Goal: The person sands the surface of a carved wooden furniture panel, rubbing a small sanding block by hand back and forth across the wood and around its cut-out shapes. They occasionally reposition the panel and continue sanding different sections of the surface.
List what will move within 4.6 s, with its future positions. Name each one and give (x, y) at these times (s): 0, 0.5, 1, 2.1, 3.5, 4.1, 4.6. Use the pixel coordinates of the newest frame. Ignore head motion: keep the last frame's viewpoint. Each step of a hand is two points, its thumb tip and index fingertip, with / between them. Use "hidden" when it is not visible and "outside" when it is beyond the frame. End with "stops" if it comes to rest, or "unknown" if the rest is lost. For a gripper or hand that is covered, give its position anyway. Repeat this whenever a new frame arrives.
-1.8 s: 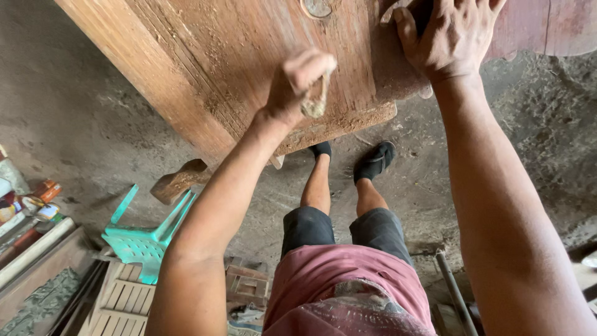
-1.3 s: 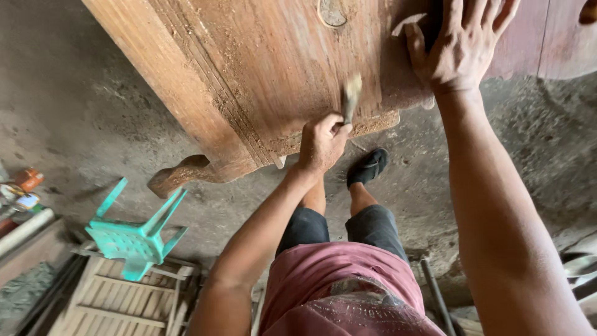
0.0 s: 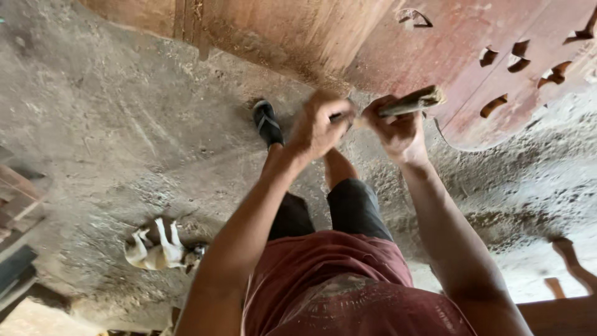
small wooden-handled sanding/scraping tool: (403, 104) (397, 58) (401, 47) (358, 68) (361, 67) (378, 43) (374, 58)
right hand: (366, 115)/(371, 112) (367, 44)/(368, 53) (369, 44)/(365, 55) (352, 44)/(349, 54) (346, 53)/(342, 69) stops

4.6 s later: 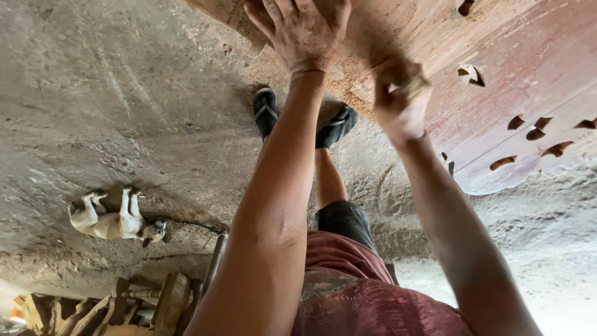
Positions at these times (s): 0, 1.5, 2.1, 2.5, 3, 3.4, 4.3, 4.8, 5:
small wooden-handled sanding/scraping tool: (407, 89) (386, 88) (389, 83) (392, 86) (411, 95) (400, 104) (486, 41) (485, 42) (491, 29)
right hand: (379, 72)/(372, 85) (372, 70)/(365, 86) (371, 65)/(361, 79) (375, 64)/(368, 76) (377, 82)/(371, 86) (383, 81)/(373, 91) (430, 36)/(421, 43) (470, 8)/(464, 24) (449, 15)/(442, 32)

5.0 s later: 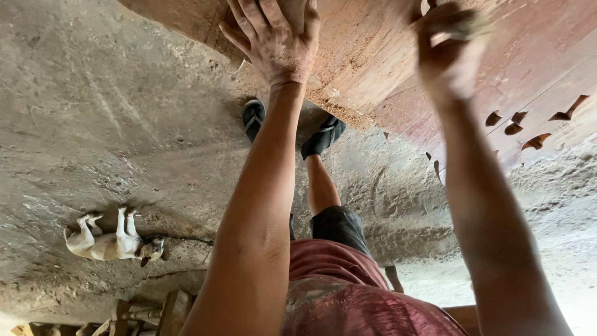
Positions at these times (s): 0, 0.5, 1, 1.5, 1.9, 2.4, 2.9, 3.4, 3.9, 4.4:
small wooden-handled sanding/scraping tool: (462, 31) (467, 4) (433, 33) (422, 56) (470, 14) (371, 115) (475, 227) (448, 306) (495, 289) (522, 215)
left hand: outside outside outside outside outside outside (289, 21)/outside (129, 87)/(127, 73) (168, 66)/(163, 52) (254, 117)/(239, 100)
right hand: (421, 21)/(416, 36) (393, 26)/(385, 39) (399, 34)/(389, 47) (422, 28)/(409, 37) (435, 14)/(424, 22) (360, 97)/(358, 106) (439, 198)/(446, 198) (437, 268)/(437, 270) (466, 249)/(475, 253) (486, 192)/(493, 191)

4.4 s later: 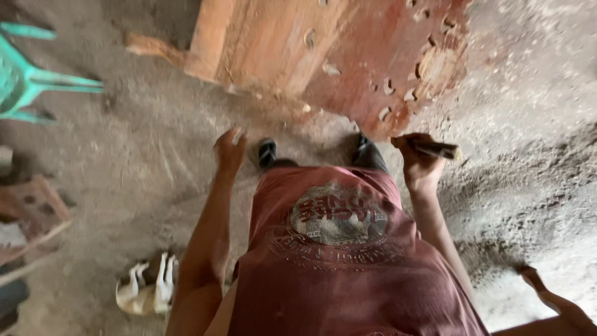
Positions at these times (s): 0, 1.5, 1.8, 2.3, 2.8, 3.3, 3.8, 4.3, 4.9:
small wooden-handled sanding/scraping tool: (432, 147) outside (371, 13) outside outside outside outside outside outside
left hand: (249, 132)/(240, 126) (298, 73)/(268, 86) (299, 76)/(271, 90) (301, 78)/(272, 92) stops
right hand: (400, 138)/(405, 136) outside outside outside outside outside outside outside outside

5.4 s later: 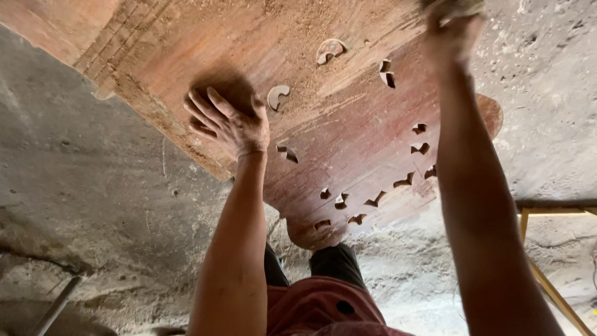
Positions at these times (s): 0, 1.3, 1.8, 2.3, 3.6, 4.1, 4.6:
right hand: (421, 6)/(425, 4) outside/(451, 0) outside outside outside outside outside

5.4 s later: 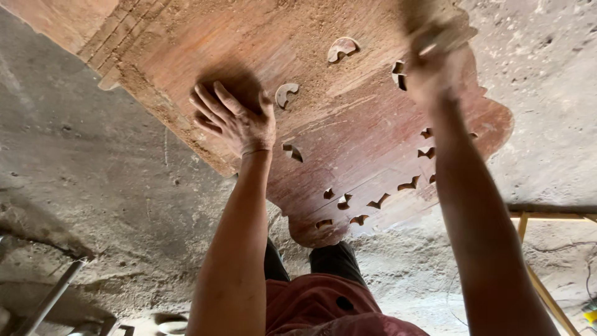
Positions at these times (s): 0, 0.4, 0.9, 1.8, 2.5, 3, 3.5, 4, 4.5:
small wooden-handled sanding/scraping tool: (446, 38) (456, 47) (408, 70) (449, 29) (288, 144) (360, 186) (268, 190) (239, 74) (216, 119)
left hand: (262, 90)/(210, 81) (256, 88)/(207, 79) (253, 86)/(204, 79) (254, 86)/(204, 78) (253, 81)/(201, 71) (273, 115)/(266, 85) (238, 189)/(246, 165) (259, 93)/(255, 87) (247, 120)/(245, 116)
right hand: (432, 18)/(441, 8) (444, 24)/(444, 23) (415, 38)/(416, 36) (451, 20)/(448, 18) (297, 119)/(292, 122) (346, 181)/(348, 187) (263, 209)/(271, 202) (310, 167)/(328, 166) (324, 160)/(353, 156)

